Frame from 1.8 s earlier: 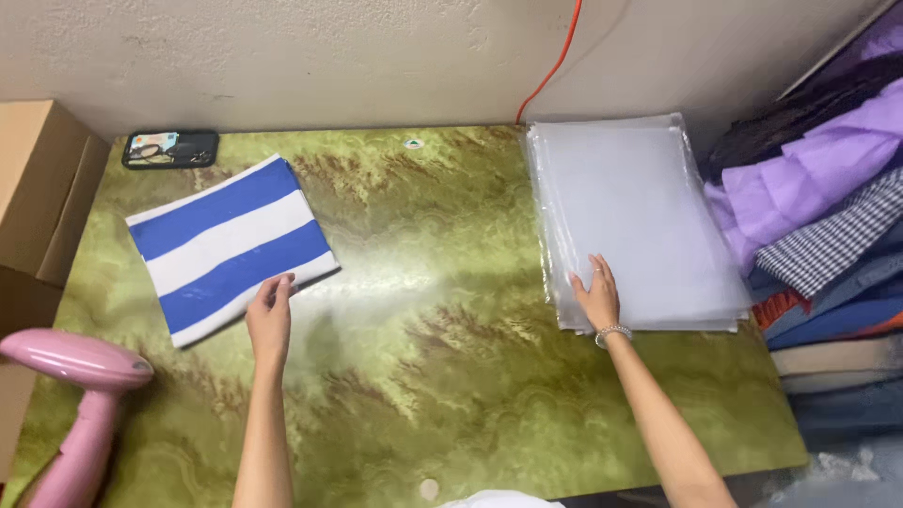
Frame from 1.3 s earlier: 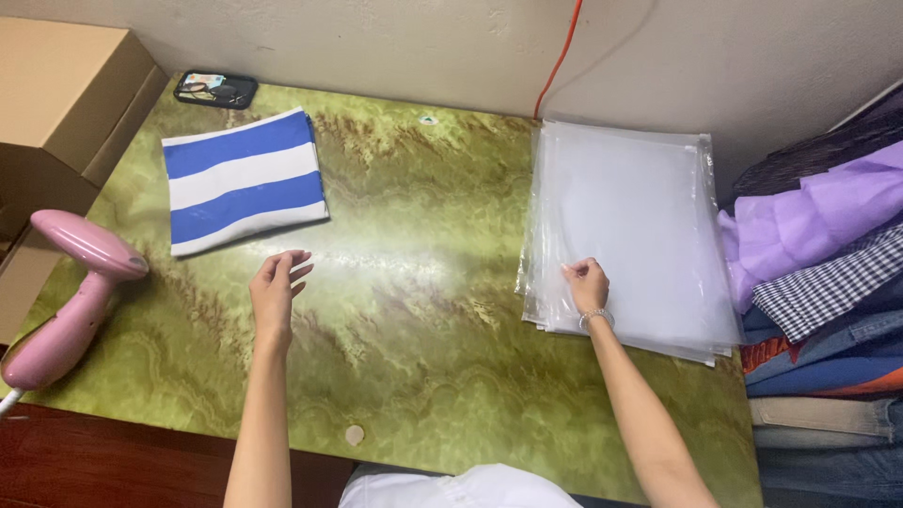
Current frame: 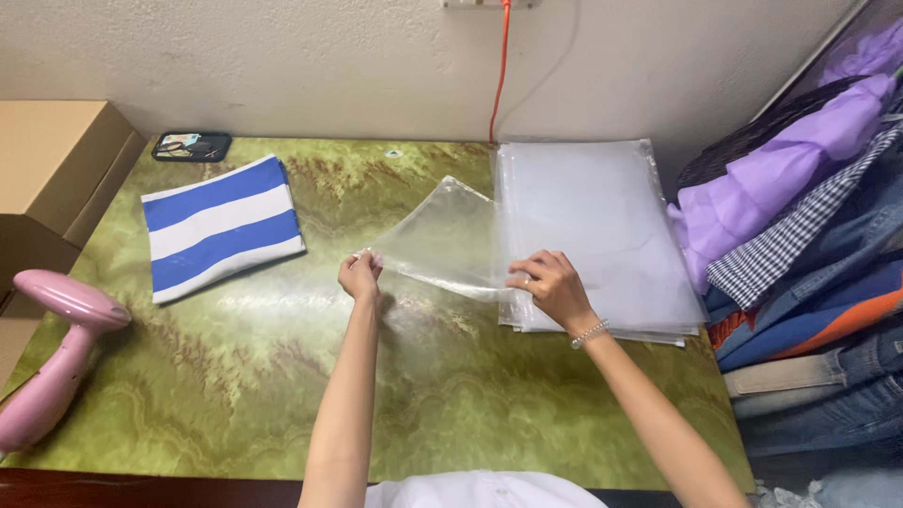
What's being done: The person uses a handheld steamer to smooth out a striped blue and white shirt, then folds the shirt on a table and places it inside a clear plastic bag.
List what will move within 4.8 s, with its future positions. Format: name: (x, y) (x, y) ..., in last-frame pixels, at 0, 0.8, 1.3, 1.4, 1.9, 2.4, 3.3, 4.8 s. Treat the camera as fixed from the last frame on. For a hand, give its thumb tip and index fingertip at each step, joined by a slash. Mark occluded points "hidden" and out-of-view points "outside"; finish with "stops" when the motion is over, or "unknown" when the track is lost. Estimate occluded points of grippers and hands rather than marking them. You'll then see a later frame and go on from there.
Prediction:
clear plastic zip bag: (515, 251) (530, 268) (526, 287) (521, 291) (481, 332) (499, 350) (498, 340) (490, 329)
left hand: (371, 254)/(358, 255) (432, 304)/(448, 290) (446, 255)/(453, 242) (451, 249)/(460, 235) (420, 265)/(431, 253) (498, 250)/(493, 254) (398, 272)/(395, 257) (435, 271)/(438, 263)
right hand: (524, 272)/(513, 286) (426, 256)/(454, 246) (433, 306)/(433, 274) (448, 278)/(458, 254) (484, 225)/(488, 230) (503, 242)/(491, 255) (576, 229)/(566, 236) (426, 268)/(451, 250)

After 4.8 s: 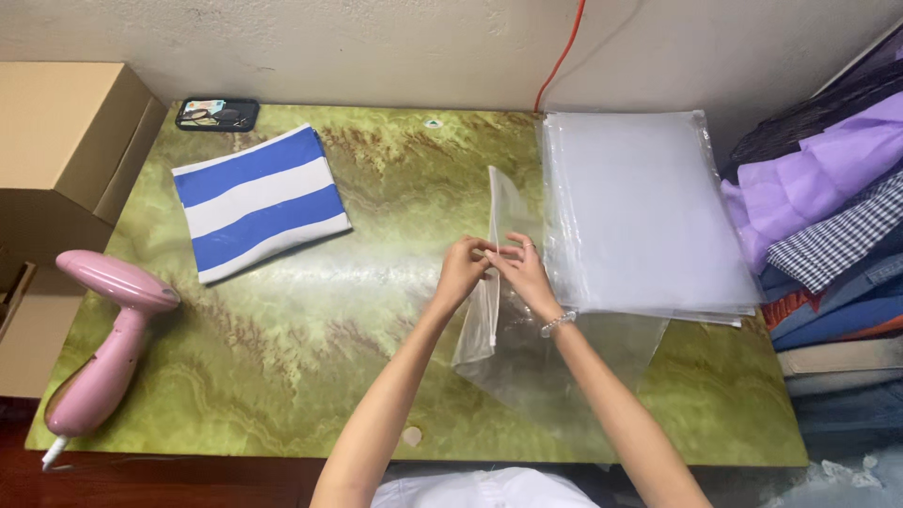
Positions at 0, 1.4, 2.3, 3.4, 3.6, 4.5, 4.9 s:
blue and white striped shirt: (262, 202) (249, 206) (257, 218) (272, 233) (287, 236) (321, 222) (320, 220)
clear plastic zip bag: (557, 317) (484, 298) (472, 286) (468, 289) (470, 288) (469, 304) (459, 303)
left hand: (496, 257)/(497, 248) (287, 272)/(292, 244) (279, 271)/(289, 242) (264, 284)/(249, 272) (259, 289)/(232, 285) (350, 267)/(347, 273) (348, 268)/(344, 272)
right hand: (488, 255)/(509, 234) (377, 304)/(381, 262) (362, 293)/(367, 255) (363, 285)/(363, 250) (367, 281)/(368, 244) (356, 302)/(375, 278) (350, 294)/(352, 288)

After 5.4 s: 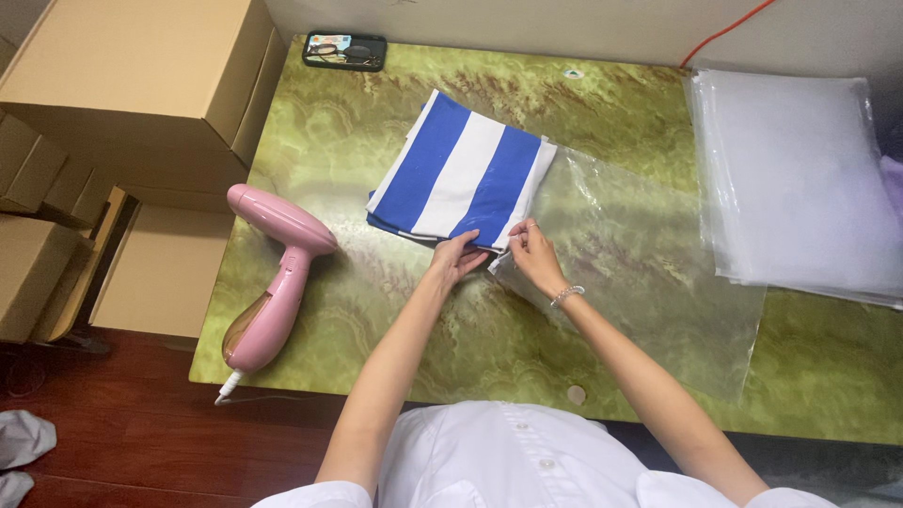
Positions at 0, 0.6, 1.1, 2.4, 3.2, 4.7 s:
blue and white striped shirt: (463, 174) (465, 179) (472, 188) (471, 234) (475, 240) (505, 307)
clear plastic zip bag: (635, 268) (629, 271) (635, 273) (606, 186) (600, 176) (512, 160)
left hand: (480, 229)/(470, 240) (494, 240)/(481, 249) (487, 241)/(484, 252) (480, 200)/(495, 193) (499, 187)/(502, 188) (413, 231)/(410, 230)
right hand: (513, 244)/(512, 236) (491, 238)/(491, 231) (493, 241)/(491, 234) (530, 282)/(517, 262) (545, 281)/(530, 267) (578, 255)/(587, 251)

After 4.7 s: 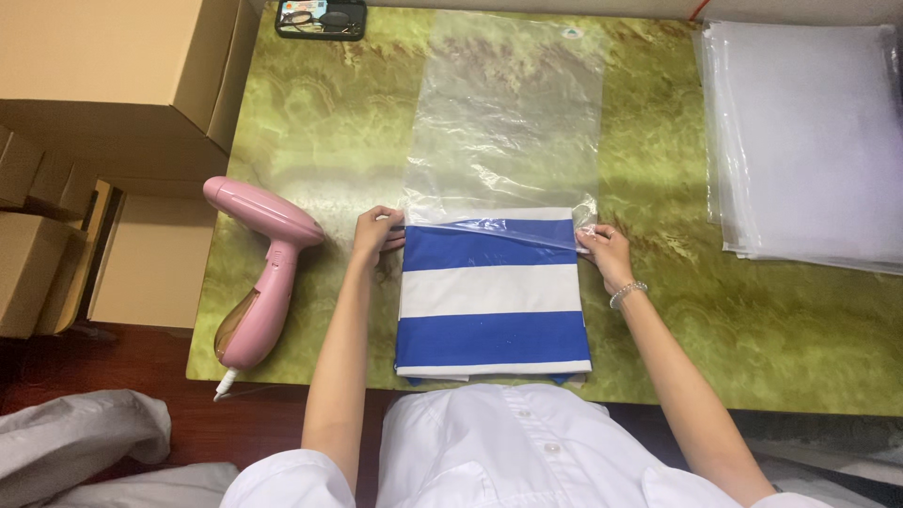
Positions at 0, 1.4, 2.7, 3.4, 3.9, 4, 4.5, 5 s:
blue and white striped shirt: (491, 294) (491, 294) (503, 253) (501, 220) (502, 214) (504, 209) (508, 163) (512, 136)
clear plastic zip bag: (505, 134) (514, 190) (501, 169) (502, 140) (502, 139) (504, 135) (511, 120) (513, 119)
left hand: (404, 215)/(401, 214) (410, 293)/(406, 294) (423, 248)/(415, 241) (506, 274)/(514, 264) (527, 226)/(521, 203) (533, 218)/(525, 198) (537, 176)/(532, 151) (541, 143)/(534, 118)
right hand: (577, 233)/(587, 228) (603, 318)/(603, 317) (585, 258)/(589, 254) (589, 238)/(593, 231) (590, 237)/(592, 232) (589, 233)/(589, 231) (590, 229)/(589, 228) (593, 223)/(587, 225)

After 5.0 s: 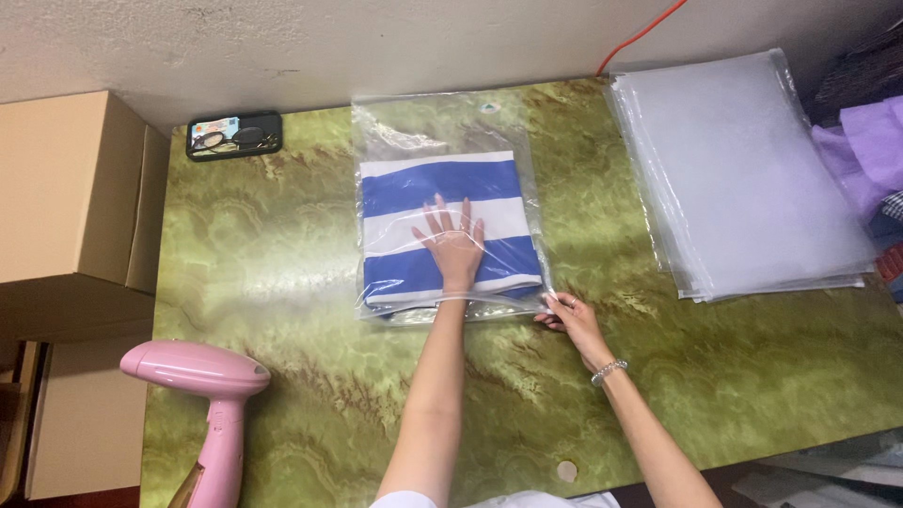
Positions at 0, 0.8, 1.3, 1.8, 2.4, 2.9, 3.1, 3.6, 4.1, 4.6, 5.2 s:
blue and white striped shirt: (449, 231) (451, 239) (466, 215) (469, 207) (466, 194) (450, 202) (451, 204) (449, 213) (448, 209) (449, 212) (457, 210)
clear plastic zip bag: (447, 206) (449, 217) (471, 227) (475, 235) (472, 240) (444, 247) (446, 248) (441, 255) (439, 247) (449, 246) (458, 264)
left hand: (480, 224)/(469, 200) (458, 301)/(466, 277) (478, 270)/(485, 252) (492, 266)/(493, 253) (452, 310)/(447, 286) (384, 323)/(387, 317) (385, 343)/(395, 352) (530, 361)/(531, 377) (537, 351)/(538, 372) (352, 342)/(358, 352) (362, 348)/(365, 343)
right hand: (548, 298)/(543, 298) (478, 306)/(479, 314) (505, 313)/(501, 319) (508, 327)/(510, 331) (527, 316)/(510, 310) (537, 339)/(520, 342) (547, 344)/(541, 348) (533, 343)/(537, 364) (543, 338)/(543, 358) (580, 317)/(587, 341) (564, 323)/(557, 331)

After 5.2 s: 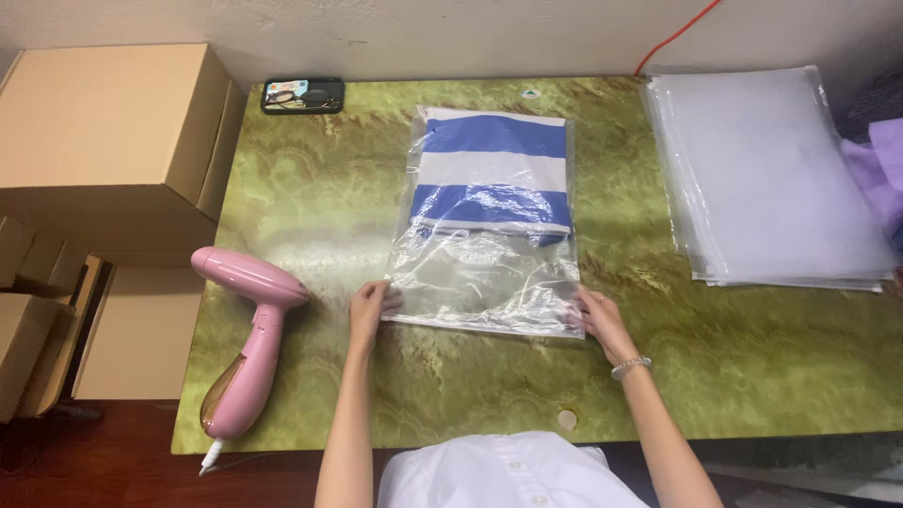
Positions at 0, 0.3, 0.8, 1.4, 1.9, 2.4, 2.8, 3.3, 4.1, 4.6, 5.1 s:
blue and white striped shirt: (492, 172) (493, 174) (494, 196) (495, 158) (489, 210) (492, 222) (488, 230) (491, 247) (491, 263) stops
clear plastic zip bag: (488, 220) (487, 223) (493, 245) (497, 187) (489, 216) (491, 226) (488, 233) (491, 250) (491, 266) stops
left hand: (392, 285)/(395, 283) (398, 243)/(399, 245) (402, 268)/(405, 272) (396, 165)/(398, 173) (398, 269)/(401, 271) (407, 270)/(405, 273) (399, 251)/(394, 264) (409, 276)/(407, 271) (490, 279)/(477, 249) (489, 285)/(476, 252) (436, 284)/(421, 261)
right hand: (580, 284)/(573, 295) (569, 254)/(567, 260) (575, 271)/(574, 277) (609, 175)/(606, 185) (583, 274)/(581, 275) (576, 277)/(577, 279) (575, 268)/(577, 283) (579, 290)/(586, 276) (498, 283)/(522, 246) (498, 289)/(520, 249) (531, 293)/(548, 258)

